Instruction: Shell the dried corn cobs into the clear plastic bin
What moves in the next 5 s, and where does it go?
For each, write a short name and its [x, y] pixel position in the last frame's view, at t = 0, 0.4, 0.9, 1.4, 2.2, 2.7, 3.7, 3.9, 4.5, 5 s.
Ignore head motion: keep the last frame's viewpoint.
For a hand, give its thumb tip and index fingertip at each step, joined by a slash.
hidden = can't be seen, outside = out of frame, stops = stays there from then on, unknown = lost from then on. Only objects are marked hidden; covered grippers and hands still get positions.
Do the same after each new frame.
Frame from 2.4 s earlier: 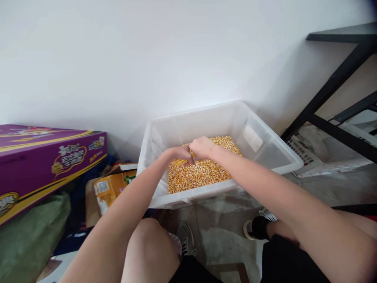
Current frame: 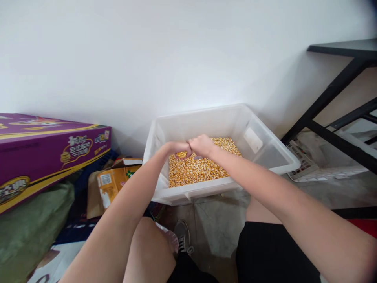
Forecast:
dried corn cob: [188, 149] [199, 148] [194, 145] [198, 145] [197, 139] [199, 143] [194, 150] [197, 149] [200, 145] [191, 151]
left hand: [191, 158]/[189, 159] [198, 150]/[197, 145] [183, 151]/[187, 144] [193, 151]/[191, 149] [183, 148]/[186, 130] [190, 146]/[193, 140] [188, 157]/[187, 157] [192, 154]/[192, 150] [193, 148]/[195, 145] [189, 159]/[187, 161]
right hand: [195, 150]/[193, 148] [200, 156]/[201, 155] [203, 156]/[200, 139] [202, 151]/[202, 148] [208, 149]/[207, 147] [205, 154]/[206, 153] [197, 157]/[200, 152] [200, 160]/[202, 158] [202, 155]/[204, 155] [195, 152]/[196, 149]

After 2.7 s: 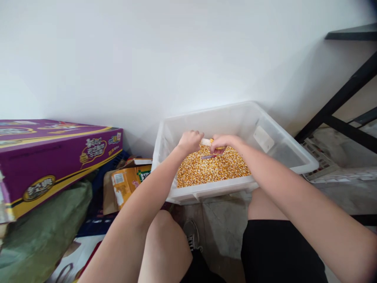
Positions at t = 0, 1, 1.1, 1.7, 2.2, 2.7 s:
dried corn cob: [206, 142] [201, 150] [204, 148] [207, 145] [198, 150] [207, 145]
left hand: [198, 145]/[200, 139] [195, 157]/[194, 156] [199, 153]/[199, 150] [200, 147]/[202, 145] [197, 159]/[195, 161] [200, 147]/[201, 144]
right hand: [213, 154]/[213, 152] [205, 156]/[207, 151] [207, 159]/[210, 157] [209, 155]/[212, 154] [202, 151]/[203, 149] [210, 159]/[210, 153]

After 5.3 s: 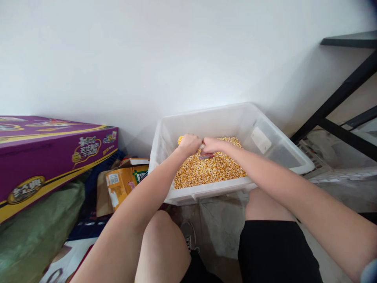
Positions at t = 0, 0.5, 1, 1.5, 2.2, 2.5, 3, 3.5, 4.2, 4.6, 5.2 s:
dried corn cob: [197, 144] [191, 149] [196, 142] [198, 145] [198, 145] [197, 142] [197, 140] [196, 145] [197, 142] [193, 145] [196, 138]
left hand: [199, 149]/[199, 147] [195, 157]/[191, 156] [197, 144]/[196, 145] [194, 154]/[191, 155] [203, 148]/[199, 147] [200, 146]/[196, 144] [198, 141]/[197, 142] [195, 151]/[193, 151] [201, 144]/[199, 145] [191, 150]/[193, 146] [200, 141]/[199, 140]
right hand: [203, 155]/[203, 153] [195, 144]/[195, 144] [204, 158]/[206, 156] [204, 148]/[204, 145] [207, 159]/[210, 155] [208, 151]/[202, 146] [205, 150]/[205, 149] unknown

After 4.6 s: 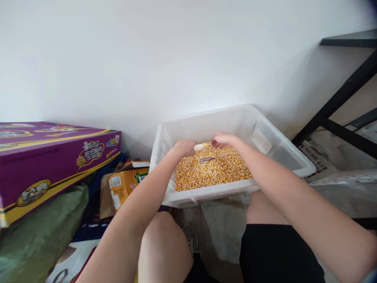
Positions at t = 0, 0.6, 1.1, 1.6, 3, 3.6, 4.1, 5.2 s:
dried corn cob: [193, 148] [196, 141] [197, 146] [194, 140] [196, 142] [196, 139] [194, 141] [193, 142]
left hand: [192, 152]/[193, 148] [200, 143]/[199, 143] [197, 153]/[194, 153] [198, 142]/[197, 143] [202, 130]/[203, 145] [198, 129]/[197, 144] [194, 123]/[200, 141] [204, 132]/[201, 143]
right hand: [210, 140]/[210, 144] [202, 155]/[208, 150] [200, 150]/[202, 147] [204, 159]/[209, 153] [201, 127]/[200, 134] [201, 127]/[200, 132] [196, 130]/[198, 135] [205, 135]/[201, 132]

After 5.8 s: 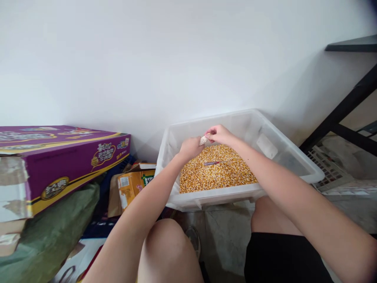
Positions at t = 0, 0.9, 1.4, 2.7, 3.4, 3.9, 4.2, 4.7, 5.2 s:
dried corn cob: [200, 143] [201, 144] [202, 144] [205, 139] [206, 145] [203, 137] [204, 136] stops
left hand: [203, 145]/[201, 144] [202, 147]/[201, 146] [202, 148]/[201, 145] [202, 150]/[201, 140] [200, 150]/[202, 145] [198, 150]/[198, 145] [201, 150]/[201, 147] [204, 149]/[203, 145] [205, 153]/[204, 151]
right hand: [205, 138]/[205, 137] [203, 135]/[206, 139] [204, 137]/[206, 140] [216, 132]/[214, 133] [210, 150]/[212, 147] [214, 131]/[214, 130] [211, 129]/[213, 128] [215, 127]/[213, 124] [210, 126]/[211, 125]

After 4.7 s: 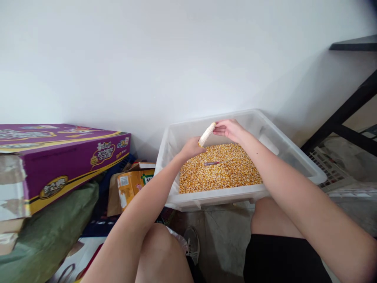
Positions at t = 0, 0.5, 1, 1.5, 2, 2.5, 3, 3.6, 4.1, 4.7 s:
dried corn cob: [206, 135] [207, 136] [208, 139] [210, 141] [209, 140] [208, 139] [204, 136] [205, 148] [201, 149] [219, 154]
left hand: [204, 149]/[204, 145] [206, 153]/[204, 151] [209, 157]/[206, 154] [208, 157]/[206, 154] [207, 154]/[206, 151] [204, 153]/[203, 147] [194, 141]/[196, 135] [199, 154]/[201, 151] [200, 160]/[204, 155] [212, 148]/[213, 143]
right hand: [215, 127]/[214, 124] [211, 126]/[212, 125] [211, 132]/[213, 129] [217, 131]/[218, 128] [217, 129]/[217, 127] [216, 132]/[216, 129] [213, 133]/[214, 132] [206, 155]/[207, 154] [205, 153]/[205, 150] [210, 156]/[208, 152]

